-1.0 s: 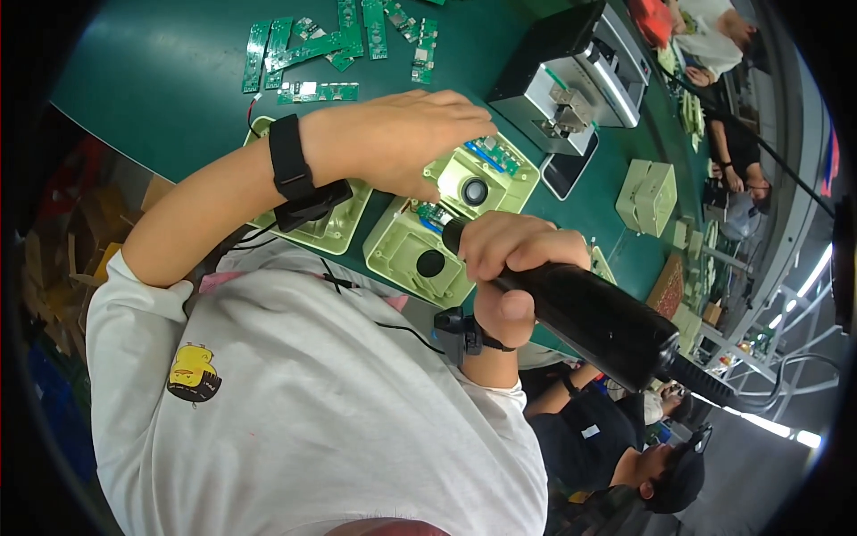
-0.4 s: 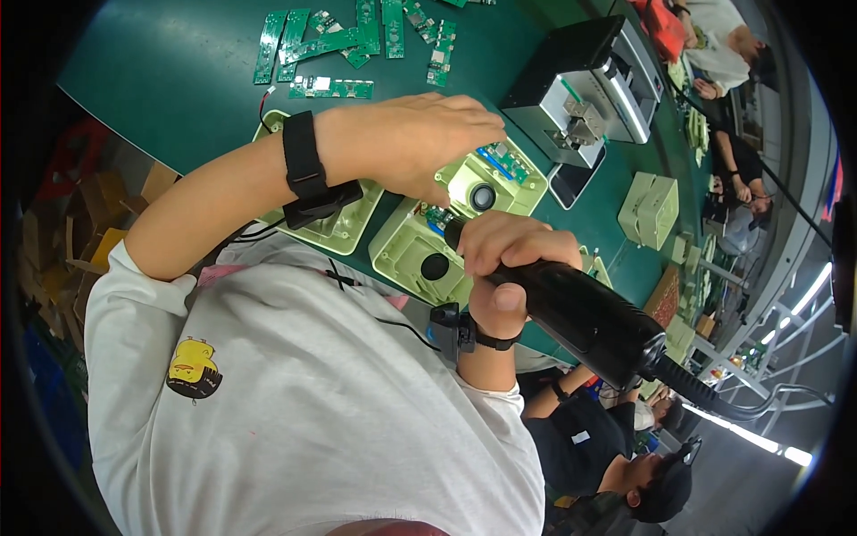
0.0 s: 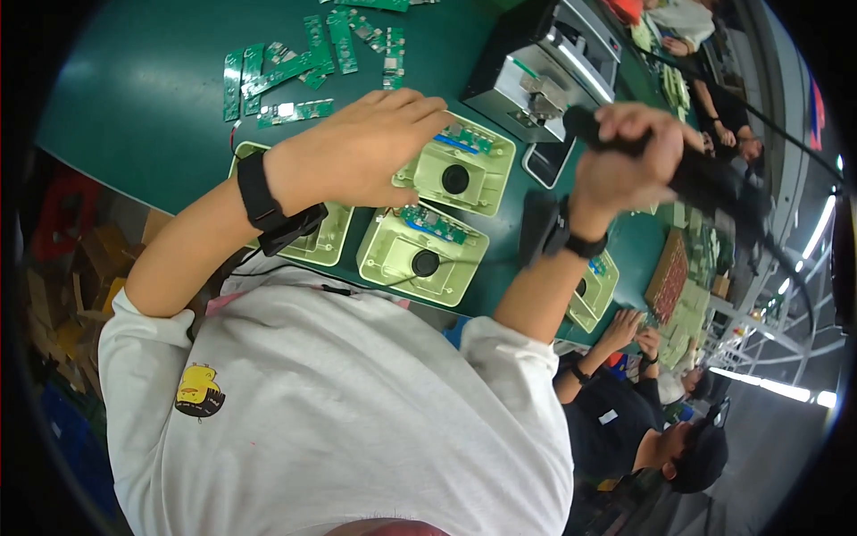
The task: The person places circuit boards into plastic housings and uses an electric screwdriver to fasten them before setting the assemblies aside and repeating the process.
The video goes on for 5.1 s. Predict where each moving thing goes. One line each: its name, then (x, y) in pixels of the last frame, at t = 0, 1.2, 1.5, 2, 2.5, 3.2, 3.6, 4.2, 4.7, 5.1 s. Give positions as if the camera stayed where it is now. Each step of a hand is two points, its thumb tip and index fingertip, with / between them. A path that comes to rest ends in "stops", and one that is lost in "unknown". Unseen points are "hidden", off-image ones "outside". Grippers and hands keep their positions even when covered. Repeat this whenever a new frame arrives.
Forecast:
black electric screwdriver: (669, 163) (580, 301) (617, 385) (596, 426) (600, 426) (685, 200) (646, 134) (616, 157) (662, 135) (598, 136)
light green plastic housing: (458, 166) (469, 167) (456, 182) (673, 270) (618, 223) (626, 249) stops
light green plastic housing: (422, 252) (422, 252) (407, 260) (643, 300) (619, 273) (627, 293) (627, 293) (627, 293) hidden hidden
light green plastic housing: (305, 225) (305, 225) (305, 225) (305, 225) (305, 225) (335, 209) (462, 162) (463, 161) (465, 161) (458, 154)
left hand: (402, 188)/(443, 121) (422, 192)/(484, 126) (420, 207)/(493, 147) (653, 272)/(685, 234) (627, 239)/(629, 221) (292, 242)/(330, 155) (413, 193)/(460, 102) (414, 197)/(449, 91) (419, 197)/(445, 86) (424, 198)/(448, 85)
right hand: (669, 133)/(646, 125) (541, 288)/(545, 259) (616, 414)/(609, 374) (602, 433)/(595, 416) (603, 447)/(605, 423) (662, 146)/(667, 148) (617, 94)/(619, 102) (575, 122)/(576, 127) (641, 97)/(636, 103) (536, 94)/(544, 100)

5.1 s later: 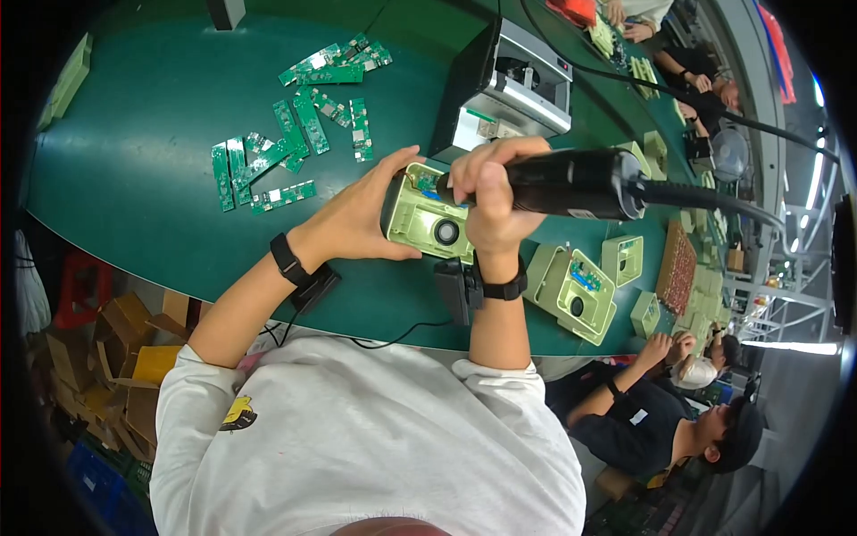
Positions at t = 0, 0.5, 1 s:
right hand: (481, 159)/(495, 157) (479, 146)/(489, 148) (468, 146)/(484, 148)

